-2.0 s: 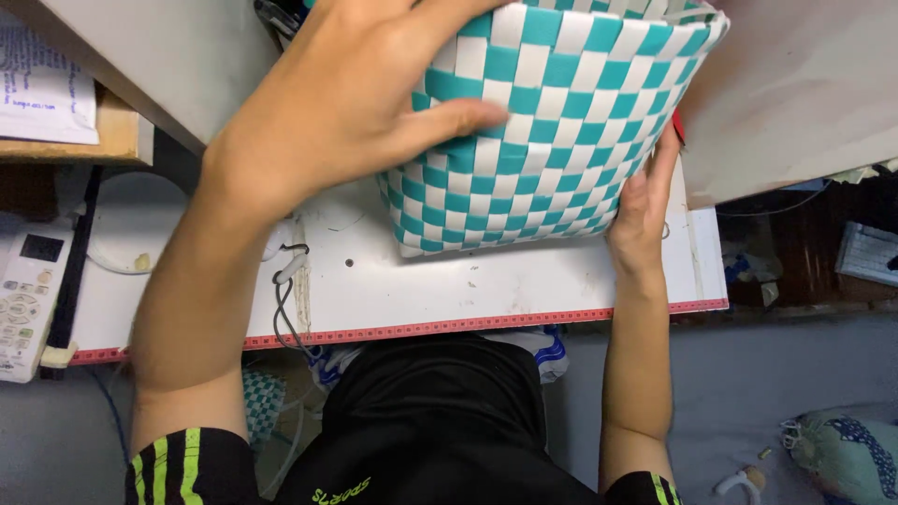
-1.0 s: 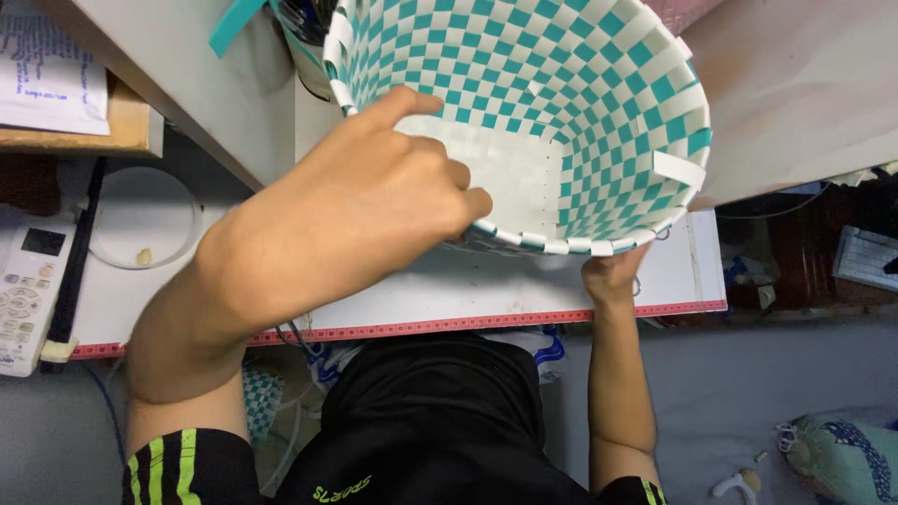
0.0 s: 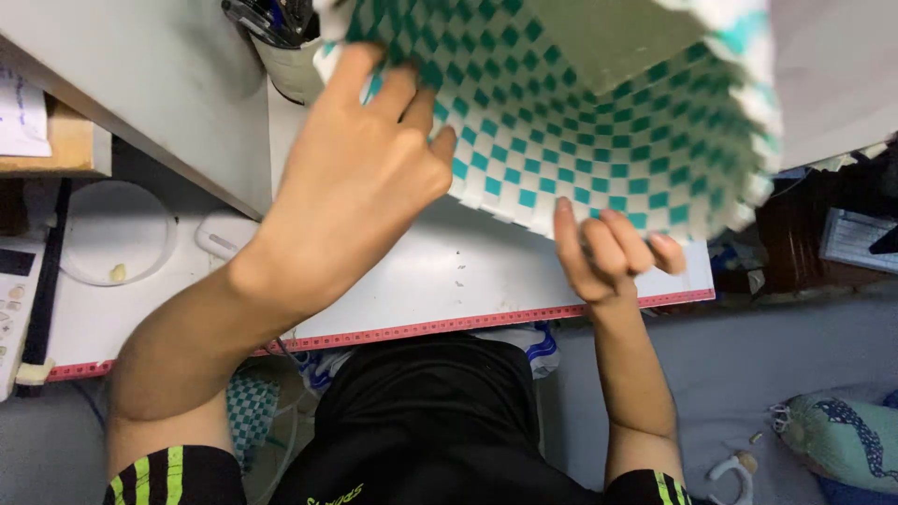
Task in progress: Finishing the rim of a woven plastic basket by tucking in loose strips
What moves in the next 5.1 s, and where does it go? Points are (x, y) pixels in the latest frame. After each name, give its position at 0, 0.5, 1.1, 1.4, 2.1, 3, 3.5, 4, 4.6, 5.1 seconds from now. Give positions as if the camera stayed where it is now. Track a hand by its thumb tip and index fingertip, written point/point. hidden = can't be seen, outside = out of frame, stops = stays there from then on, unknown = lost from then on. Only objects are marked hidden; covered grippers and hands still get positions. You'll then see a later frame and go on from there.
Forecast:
teal and white woven basket: (561, 91) (514, 107) (469, 123) (467, 129) (467, 136) (478, 133) (475, 135) (488, 128) (501, 134) (518, 148)
left hand: (412, 134)/(410, 153) (412, 185)/(425, 208) (442, 226)/(424, 213) (418, 215)/(418, 209) (398, 207)/(428, 198) (385, 206)/(418, 199) (351, 215)/(360, 233) (399, 198)/(409, 204) (404, 216)/(405, 225) (407, 234)/(408, 243)
right hand: (577, 202)/(555, 208) (513, 213)/(501, 201) (509, 238)/(495, 222) (491, 233)/(466, 220) (461, 218)/(454, 208) (458, 213)/(454, 199) (448, 225)/(451, 201) (474, 201)/(471, 201) (500, 226)/(492, 230) (506, 261)/(512, 250)

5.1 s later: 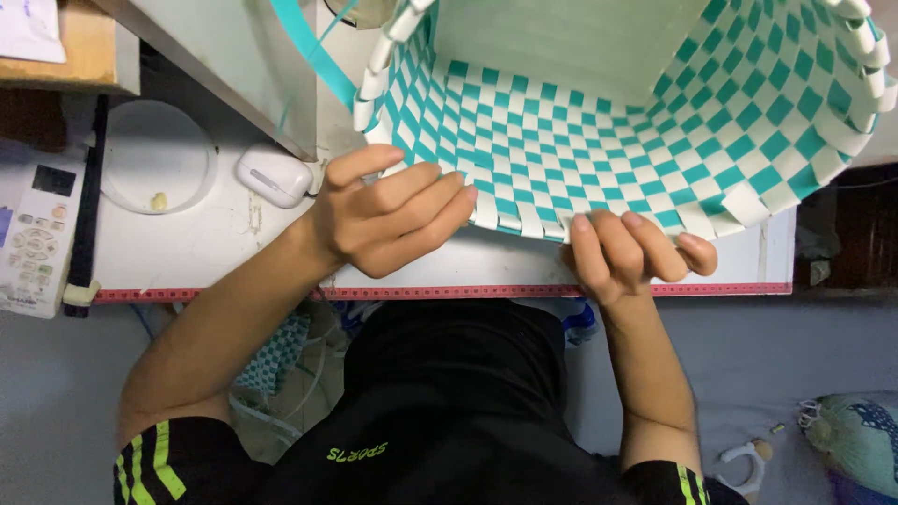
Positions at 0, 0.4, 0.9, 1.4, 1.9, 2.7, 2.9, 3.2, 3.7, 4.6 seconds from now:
teal and white woven basket: (617, 95) (622, 113) (620, 134) (590, 145) (594, 131) (671, 103) (690, 100) (691, 95) (694, 88) (691, 78)
left hand: (473, 191)/(471, 201) (452, 200)/(458, 187) (398, 142)/(384, 105) (379, 100)/(367, 44) (432, 121)/(430, 101) (445, 148)/(446, 146) (437, 143)/(444, 145) (444, 145)/(448, 145) (447, 146)/(454, 144) (450, 152)/(456, 147)
right hand: (572, 230)/(581, 217) (561, 276)/(556, 259) (554, 315)/(581, 300) (511, 330)/(487, 302) (499, 302)/(487, 286) (633, 263)/(596, 272) (650, 265)/(641, 256) (781, 244)/(782, 226) (834, 222)/(810, 197) (786, 184)/(857, 125)

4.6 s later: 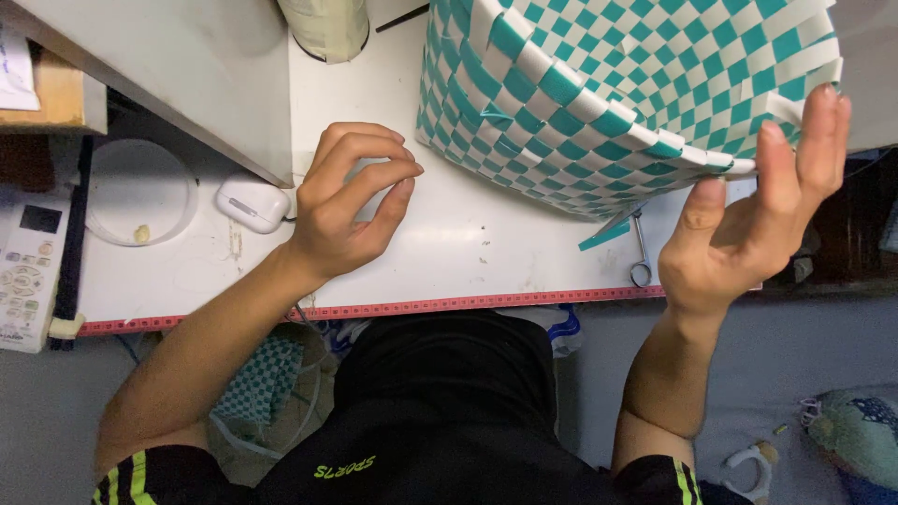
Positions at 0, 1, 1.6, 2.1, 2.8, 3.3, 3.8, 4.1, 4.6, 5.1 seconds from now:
teal and white woven basket: (617, 95) (491, 145) (500, 145) (490, 146) (505, 140) (534, 126) (501, 122) (516, 115) (519, 116) (569, 152)
left hand: (408, 173)/(414, 168) (372, 148)/(354, 84) (358, 157)/(358, 99) (342, 130)/(360, 92) (376, 146)/(377, 111) (386, 197)/(369, 155) (354, 168)/(330, 111) (363, 157)/(348, 131) (373, 169)/(344, 144) (438, 225)/(437, 240)
right hand: (710, 185)/(760, 129) (478, 340)/(445, 322) (454, 351)/(431, 343) (452, 339)/(432, 332) (552, 306)/(576, 320) (589, 257)/(593, 265) (549, 262)/(540, 254) (558, 238)/(541, 216) (564, 239)/(576, 232) (704, 270)/(700, 273)

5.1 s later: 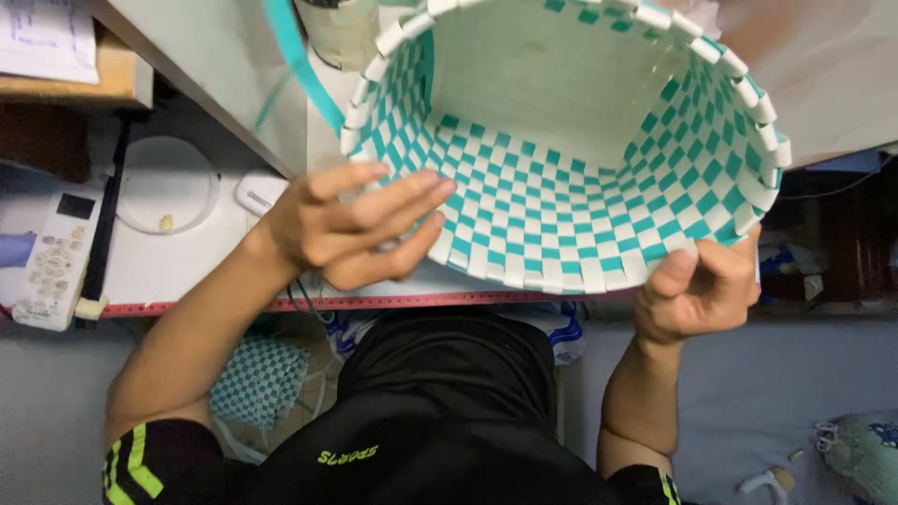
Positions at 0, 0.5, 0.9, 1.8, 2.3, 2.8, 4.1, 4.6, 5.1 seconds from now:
teal and white woven basket: (561, 140) (538, 140) (535, 144) (536, 116) (597, 94) (616, 90) (600, 93) (602, 93) (607, 85)
long teal plastic strip: (276, 91) (276, 91) (276, 91) (276, 91) (367, 32) (416, 106) (669, 263) (673, 249) (616, 270)
left hand: (442, 207)/(441, 220) (421, 244)/(423, 225) (422, 246)/(423, 239) (515, 215)/(527, 197) (441, 134)/(429, 108) (397, 206)/(401, 177) (573, 217)/(556, 209) (496, 170)/(534, 180) (530, 161)/(545, 165)
right hand: (690, 253)/(689, 260) (638, 248)/(638, 242) (637, 241)/(637, 232) (621, 220)/(624, 168) (733, 144)/(698, 130) (583, 261)/(583, 263) (690, 303)/(670, 301) (710, 264)/(719, 256) (541, 359)/(540, 346)

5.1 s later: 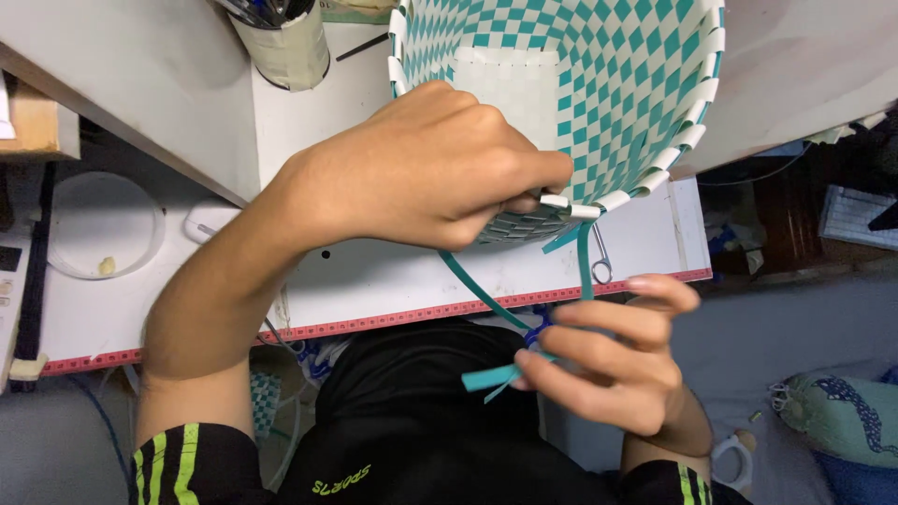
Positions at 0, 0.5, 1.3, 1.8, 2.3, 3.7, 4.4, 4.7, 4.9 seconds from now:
teal and white woven basket: (558, 101) (562, 99) (561, 103) (558, 105) (543, 104) (551, 85) (548, 86) (548, 81) (541, 79)
long teal plastic strip: (584, 281) (597, 251) (582, 236) (570, 232) (568, 224) (604, 227) (613, 192) (607, 211) (625, 204)
left hand: (492, 180)/(507, 184) (528, 203)/(518, 190) (477, 188)/(515, 199) (491, 208)/(503, 219) (469, 189)/(511, 208) (516, 175)/(550, 188) (497, 180)/(530, 197) (521, 176)/(529, 194) (544, 179)/(515, 201)
right hand: (521, 378)/(519, 363) (588, 260)/(596, 276) (594, 255)/(599, 271) (599, 217)/(589, 234) (603, 211)/(604, 223) (605, 194)/(614, 205) (587, 216)/(571, 220) (541, 237)/(537, 236) (552, 217)/(565, 220)

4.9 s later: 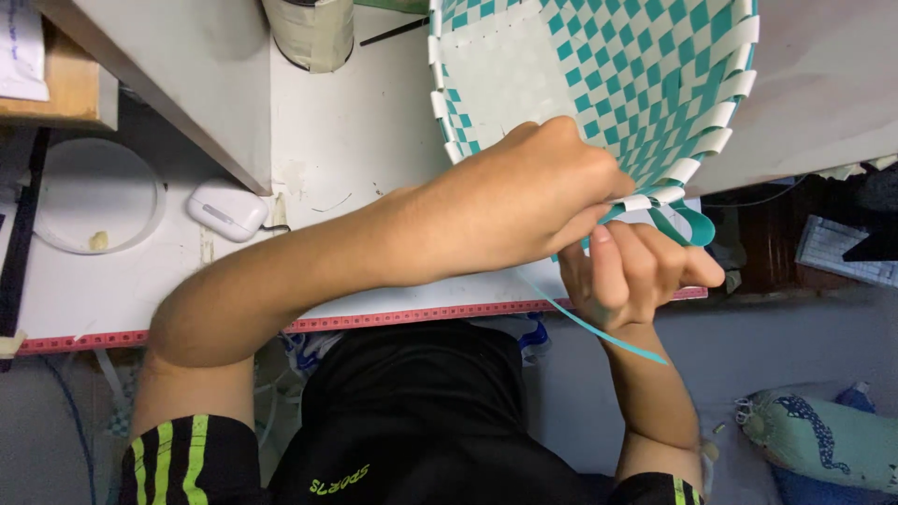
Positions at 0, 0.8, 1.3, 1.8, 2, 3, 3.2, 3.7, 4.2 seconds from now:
teal and white woven basket: (592, 91) (598, 102) (602, 104) (601, 104) (603, 103) (604, 111) (602, 110) (600, 107) (606, 103)
long teal plastic strip: (685, 229) (536, 396) (576, 294) (638, 232) (626, 235) (631, 224) (630, 225) (616, 224) (648, 215)
left hand: (585, 193)/(556, 213) (609, 212)/(555, 219) (587, 223)/(562, 202) (515, 181)/(550, 201) (516, 180)/(549, 202) (515, 189)/(550, 209) (526, 189)/(555, 214) (520, 190)/(556, 217) (539, 195)/(563, 213)
right hand: (585, 230)/(602, 235) (506, 319)/(505, 328) (582, 304)/(579, 279) (643, 247)/(645, 254) (630, 246)/(635, 255) (631, 224)/(630, 251) (632, 218)/(632, 251) (619, 216)/(619, 232) (596, 231)/(649, 221)

